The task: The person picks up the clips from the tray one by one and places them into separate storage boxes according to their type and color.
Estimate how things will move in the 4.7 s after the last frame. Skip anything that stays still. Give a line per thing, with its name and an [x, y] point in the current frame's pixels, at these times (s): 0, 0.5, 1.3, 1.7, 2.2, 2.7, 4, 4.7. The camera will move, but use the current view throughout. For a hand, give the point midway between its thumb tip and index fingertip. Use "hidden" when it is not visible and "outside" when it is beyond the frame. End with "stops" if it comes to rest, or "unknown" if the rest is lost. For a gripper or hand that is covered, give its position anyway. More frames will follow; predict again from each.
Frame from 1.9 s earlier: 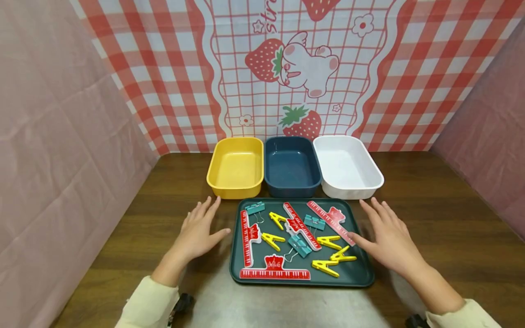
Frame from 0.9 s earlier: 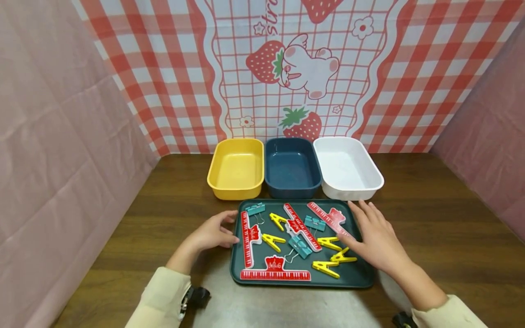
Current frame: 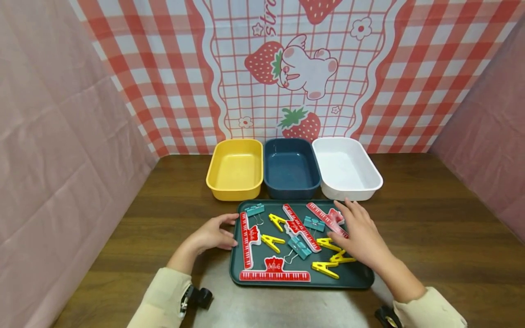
teal binder clip: [313, 223] [313, 223] [313, 223] [313, 223] [309, 222] [313, 224] [304, 212] [294, 206]
right hand: [336, 218] [328, 218] [317, 219] [315, 220] [315, 221] [319, 219] [312, 205] [302, 200]

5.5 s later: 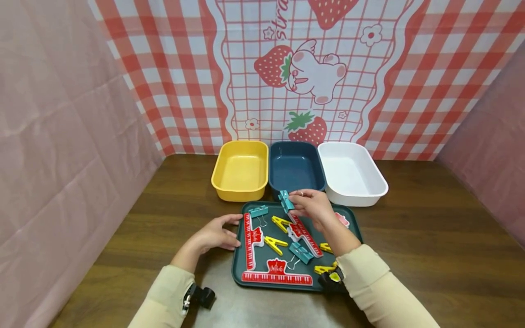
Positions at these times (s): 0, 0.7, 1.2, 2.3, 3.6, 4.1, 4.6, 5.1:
teal binder clip: [285, 201] [274, 195] [267, 190] [259, 180] [249, 187] stops
right hand: [294, 196] [282, 190] [275, 186] [267, 176] [263, 173] [266, 174] [268, 179] [270, 185]

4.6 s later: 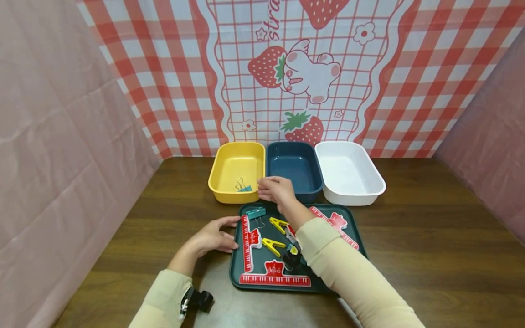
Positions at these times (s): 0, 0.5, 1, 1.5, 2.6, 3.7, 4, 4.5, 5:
teal binder clip: [256, 213] [256, 213] [256, 213] [253, 214] [251, 209] [246, 202] [244, 195] [249, 183] [250, 178]
right hand: [265, 180] [266, 186] [266, 195] [261, 208] [258, 203] [254, 196] [253, 189] [257, 179] [257, 172]

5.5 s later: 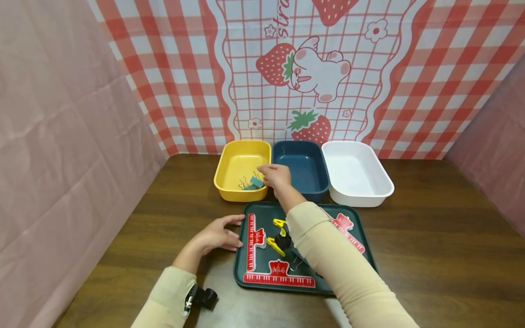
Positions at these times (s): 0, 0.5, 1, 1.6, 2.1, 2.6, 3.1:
right hand: [265, 168] [266, 169] [265, 174] [266, 180] [269, 189] [275, 199] [284, 209]

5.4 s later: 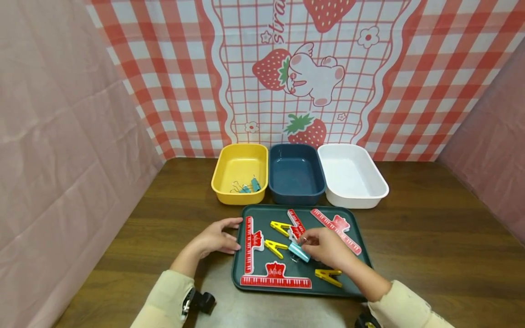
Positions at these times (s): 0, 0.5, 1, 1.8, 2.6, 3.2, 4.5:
teal binder clip: [299, 251] [300, 246] [294, 240] [285, 232] [275, 220] [269, 213] [261, 192]
right hand: [304, 245] [307, 238] [303, 230] [295, 222] [285, 213] [279, 206] [271, 188]

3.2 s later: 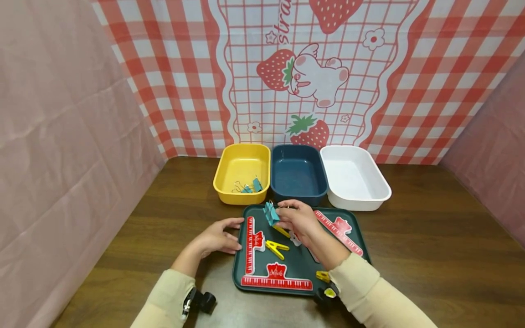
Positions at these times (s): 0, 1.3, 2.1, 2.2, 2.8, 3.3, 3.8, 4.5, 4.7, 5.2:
teal binder clip: [271, 213] [263, 192] [259, 183] [258, 181] [252, 177] [253, 190] stops
right hand: [281, 207] [273, 188] [269, 179] [269, 177] [262, 172] [263, 170] [265, 172] [269, 177] [270, 179] [275, 185]

